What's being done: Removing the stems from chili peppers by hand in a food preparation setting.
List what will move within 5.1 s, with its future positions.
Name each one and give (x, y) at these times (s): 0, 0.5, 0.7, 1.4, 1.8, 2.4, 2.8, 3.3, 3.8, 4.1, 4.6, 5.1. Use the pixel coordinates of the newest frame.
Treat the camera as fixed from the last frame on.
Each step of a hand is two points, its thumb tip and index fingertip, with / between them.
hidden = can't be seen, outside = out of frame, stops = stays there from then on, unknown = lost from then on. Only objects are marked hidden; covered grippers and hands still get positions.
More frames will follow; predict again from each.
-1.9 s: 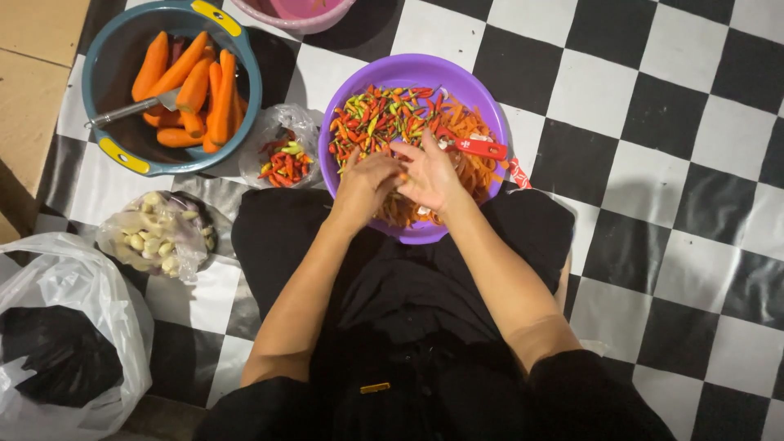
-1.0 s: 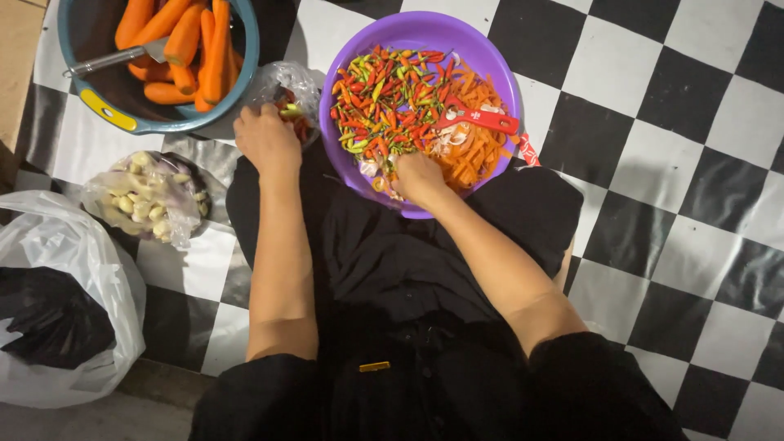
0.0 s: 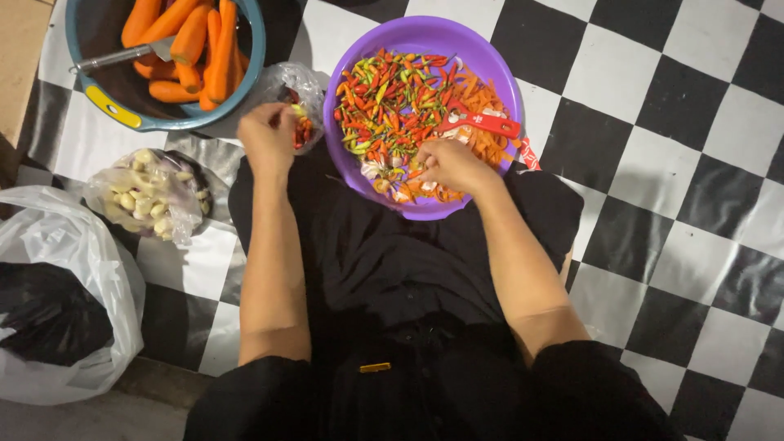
red chili pepper: hidden hidden hidden (401, 133) (400, 134) (392, 128) (371, 119) hidden hidden hidden hidden hidden
left hand: (298, 113)/(297, 112) (341, 131)/(333, 134) (391, 163)/(392, 165) (396, 148)/(399, 134) (400, 146)/(401, 133) (385, 132)/(387, 119) (367, 121)/(366, 108) (277, 123)/(275, 118) (396, 173)/(396, 165) (382, 178)/(380, 167) (272, 125)/(271, 129) (342, 131)/(341, 119)
right hand: (421, 175)/(418, 164) (411, 162)/(403, 159) (405, 155)/(407, 146) (415, 140)/(410, 129) (408, 142)/(407, 131) (401, 143)/(403, 134) (425, 159)/(423, 156) (406, 176)/(406, 177) (406, 146)/(407, 146) (431, 180)/(428, 171) (412, 162)/(410, 160) (403, 156)/(404, 150)

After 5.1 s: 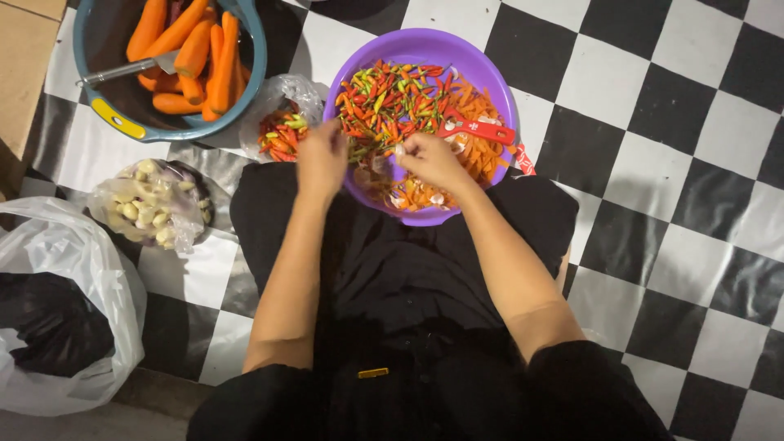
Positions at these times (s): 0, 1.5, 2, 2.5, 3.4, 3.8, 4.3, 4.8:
handful of chili peppers: hidden hidden hidden hidden hidden (412, 118) (441, 147) (438, 150)
left hand: (342, 138)/(341, 126) (398, 156)/(389, 136) (398, 162)/(390, 122) (377, 138)/(354, 114) (284, 124)/(277, 119) (279, 122)/(274, 120) (393, 121)/(397, 113) (417, 137)/(416, 131)
right hand: (402, 162)/(403, 156) (395, 147)/(396, 141) (417, 133)/(414, 143) (378, 160)/(389, 145) (400, 155)/(381, 126) (405, 128)/(403, 112) (463, 108)/(429, 110) (451, 108)/(418, 117)

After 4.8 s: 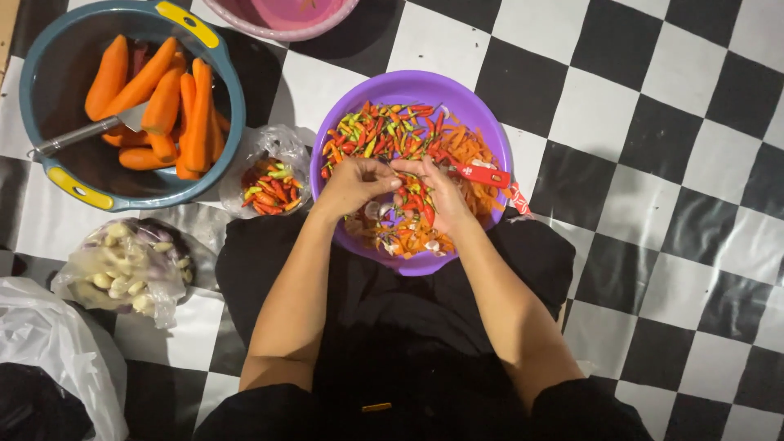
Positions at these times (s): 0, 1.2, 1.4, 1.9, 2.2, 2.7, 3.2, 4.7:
handful of chili peppers: (419, 196) (417, 203) (414, 204) (408, 204) (408, 209) (402, 193) (401, 192) (402, 215)
left hand: (397, 189)/(395, 181) (292, 176)/(281, 181) (285, 181)/(275, 192) (383, 187)/(391, 185) (354, 176)/(364, 176) (379, 194)/(376, 184) (379, 199)/(371, 194) (362, 181)/(362, 176)
right hand: (430, 155)/(396, 162) (402, 167)/(402, 170) (416, 156)/(388, 170) (409, 156)/(381, 162) (399, 162)/(378, 165) (385, 192)/(382, 183) (379, 188)/(379, 189) (380, 185)/(380, 188)

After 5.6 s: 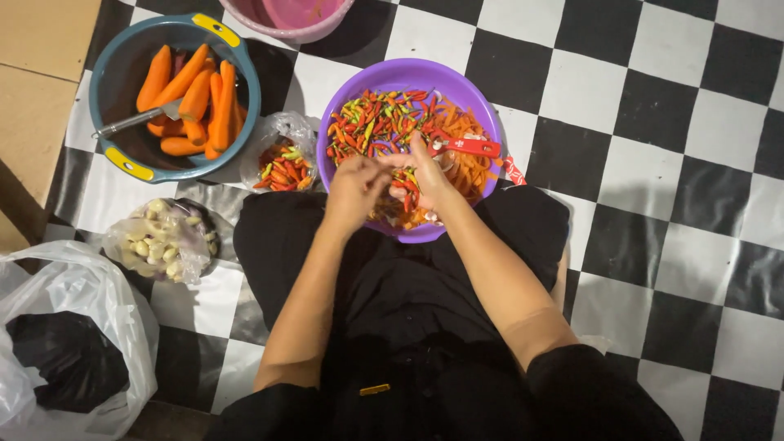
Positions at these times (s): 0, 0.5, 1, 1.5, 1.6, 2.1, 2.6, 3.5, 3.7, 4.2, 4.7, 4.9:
left hand: (389, 179)/(386, 176) (379, 170)/(382, 161) (383, 174)/(387, 167) (365, 163)/(364, 159) (364, 163)/(361, 159) (392, 183)/(388, 171) (387, 176)/(381, 165) (396, 175)/(391, 165) (395, 173)/(392, 164) (392, 175)/(389, 169) (392, 171)/(394, 172) (388, 187)/(390, 186)
right hand: (423, 131)/(378, 160) (392, 154)/(392, 155) (389, 162)/(393, 165) (383, 177)/(382, 175) (391, 163)/(388, 164) (393, 159)/(388, 160) (388, 160)/(390, 164) (419, 135)/(387, 163) (416, 136)/(387, 159) (396, 158)/(396, 162) (400, 156)/(400, 161) (407, 162)/(410, 172)

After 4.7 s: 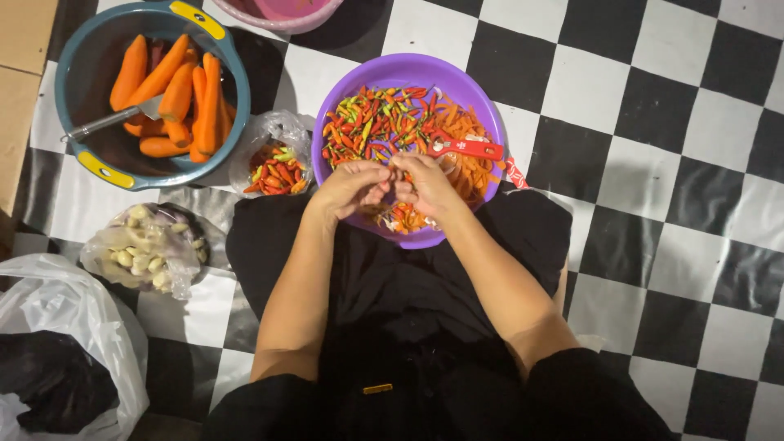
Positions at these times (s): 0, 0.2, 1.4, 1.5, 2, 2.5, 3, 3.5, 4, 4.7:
left hand: (386, 173)/(387, 173) (382, 190)/(384, 189) (387, 175)/(383, 174) (386, 177)/(383, 175) (369, 149)/(375, 161) (395, 176)/(383, 168) (381, 158)/(373, 161) (388, 166)/(378, 168) (386, 169)/(387, 159) (324, 155)/(319, 161)
right hand: (394, 157)/(394, 163) (401, 164)/(405, 175) (384, 160)/(388, 168) (397, 148)/(399, 161) (436, 123)/(384, 151) (401, 142)/(389, 156) (388, 170)/(388, 170) (393, 171)/(386, 157) (392, 165)/(394, 147) (411, 139)/(406, 153)

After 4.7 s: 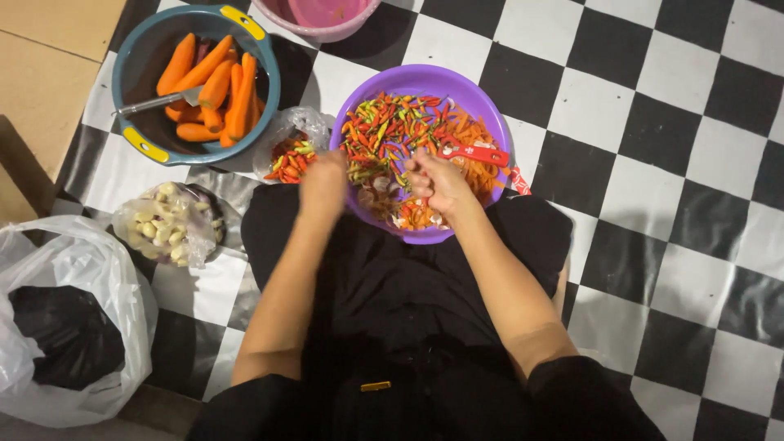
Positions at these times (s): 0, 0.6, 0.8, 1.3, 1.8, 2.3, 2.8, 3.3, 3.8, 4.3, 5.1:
handful of chili peppers: (419, 173) (413, 178) (412, 179) (414, 190) (416, 183) (410, 182) hidden hidden hidden hidden hidden
red chili pepper: hidden hidden hidden hidden hidden hidden hidden hidden (371, 148) (331, 140) hidden
left hand: (337, 157)/(332, 163) (411, 181)/(403, 173) (412, 185)/(409, 177) (395, 175)/(395, 172) (316, 160)/(308, 162) (411, 194)/(406, 164) (379, 188)/(386, 178) (298, 159)/(290, 157) (374, 155)/(371, 147) (331, 139)/(335, 139) (353, 156)/(358, 153)
right hand: (420, 146)/(414, 159) (426, 145)/(402, 155) (419, 144)/(392, 159) (403, 163)/(405, 165) (449, 143)/(421, 155) (448, 136)/(418, 146) (396, 168)/(396, 174) (395, 159)/(395, 159) (376, 164)/(374, 153) (405, 122)/(406, 128) (392, 155)/(397, 155)

